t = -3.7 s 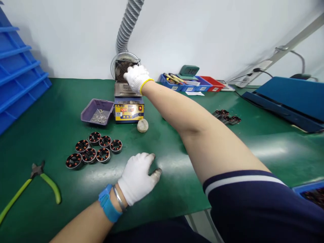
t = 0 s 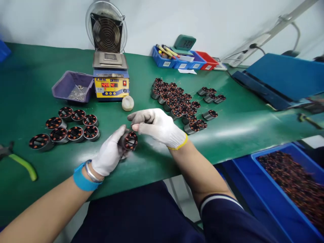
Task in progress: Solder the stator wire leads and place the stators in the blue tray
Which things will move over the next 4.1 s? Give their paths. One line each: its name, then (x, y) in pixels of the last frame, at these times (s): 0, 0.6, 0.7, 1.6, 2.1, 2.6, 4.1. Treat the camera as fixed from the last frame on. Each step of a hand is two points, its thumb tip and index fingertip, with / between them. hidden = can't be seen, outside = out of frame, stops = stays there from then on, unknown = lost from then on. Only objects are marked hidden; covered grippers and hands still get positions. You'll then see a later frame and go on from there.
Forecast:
copper-wound stator: hidden (132, 139) (132, 143) (135, 141) (145, 126) (144, 129) (144, 95)
right hand: (131, 129)/(135, 131) (134, 135)/(141, 139) (134, 135)/(140, 140) (136, 150)/(128, 129) (143, 132)/(142, 116) (140, 133)/(141, 120) (142, 96)/(141, 91)

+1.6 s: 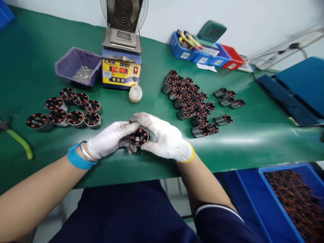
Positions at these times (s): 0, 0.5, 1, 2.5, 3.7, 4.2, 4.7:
copper-wound stator: (139, 136) (151, 121) (150, 124) (155, 87) hidden (124, 2) (114, 106)
left hand: (144, 123)/(141, 135) (140, 129)/(134, 132) (140, 120)/(133, 128) (140, 128)/(137, 126) (140, 140)/(137, 125) (139, 142)/(137, 126) (138, 146)/(138, 131)
right hand: (138, 146)/(132, 122) (148, 127)/(150, 110) (145, 127)/(149, 114) (153, 87)/(152, 81) unknown

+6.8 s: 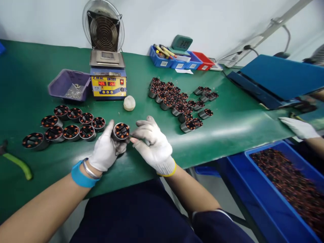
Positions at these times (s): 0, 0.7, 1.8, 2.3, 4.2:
copper-wound stator: (121, 132) (121, 136) (135, 129) (142, 122) hidden
left hand: (115, 118)/(126, 129) (106, 115)/(106, 127) (123, 132)/(125, 133) (124, 125)/(122, 129) (132, 135)/(122, 118)
right hand: (132, 141)/(130, 138) (126, 130)/(132, 133) (138, 132)/(130, 121) (142, 128)/(139, 115) unknown

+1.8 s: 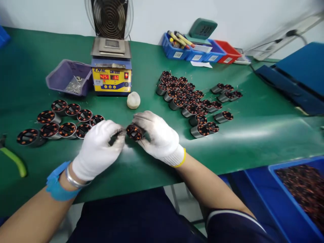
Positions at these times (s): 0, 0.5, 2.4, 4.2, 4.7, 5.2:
copper-wound stator: (135, 132) (143, 125) hidden (76, 145) stops
copper-wound stator: (199, 131) (199, 131) (199, 131) (199, 131) (191, 128) (131, 133)
left hand: (121, 135)/(123, 137) (122, 128)/(119, 132) (133, 137)/(123, 117) (133, 140)/(128, 124) (128, 134)/(116, 116) (129, 137)/(128, 122)
right hand: (139, 135)/(129, 123) (143, 132)/(141, 117) unknown

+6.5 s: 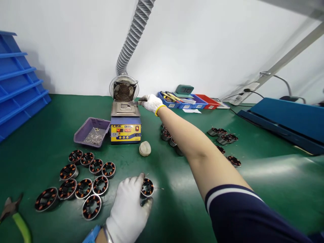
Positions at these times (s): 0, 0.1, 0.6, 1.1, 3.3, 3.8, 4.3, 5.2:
flat metal scraper: (136, 103) (134, 103) (131, 105) (130, 104) hidden hidden (130, 109) (128, 98)
right hand: (139, 103)/(139, 101) (137, 104)/(137, 101) (135, 108)/(134, 104) (133, 106)/(132, 102) unknown

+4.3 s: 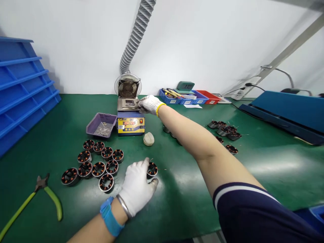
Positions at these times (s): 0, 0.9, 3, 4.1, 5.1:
flat metal scraper: (135, 104) (133, 93) (141, 100) (139, 102) (136, 104)
right hand: (139, 106)/(134, 105) (134, 94)/(134, 95) (144, 97)/(142, 99) (143, 104)/(140, 103) (138, 106)/(135, 103)

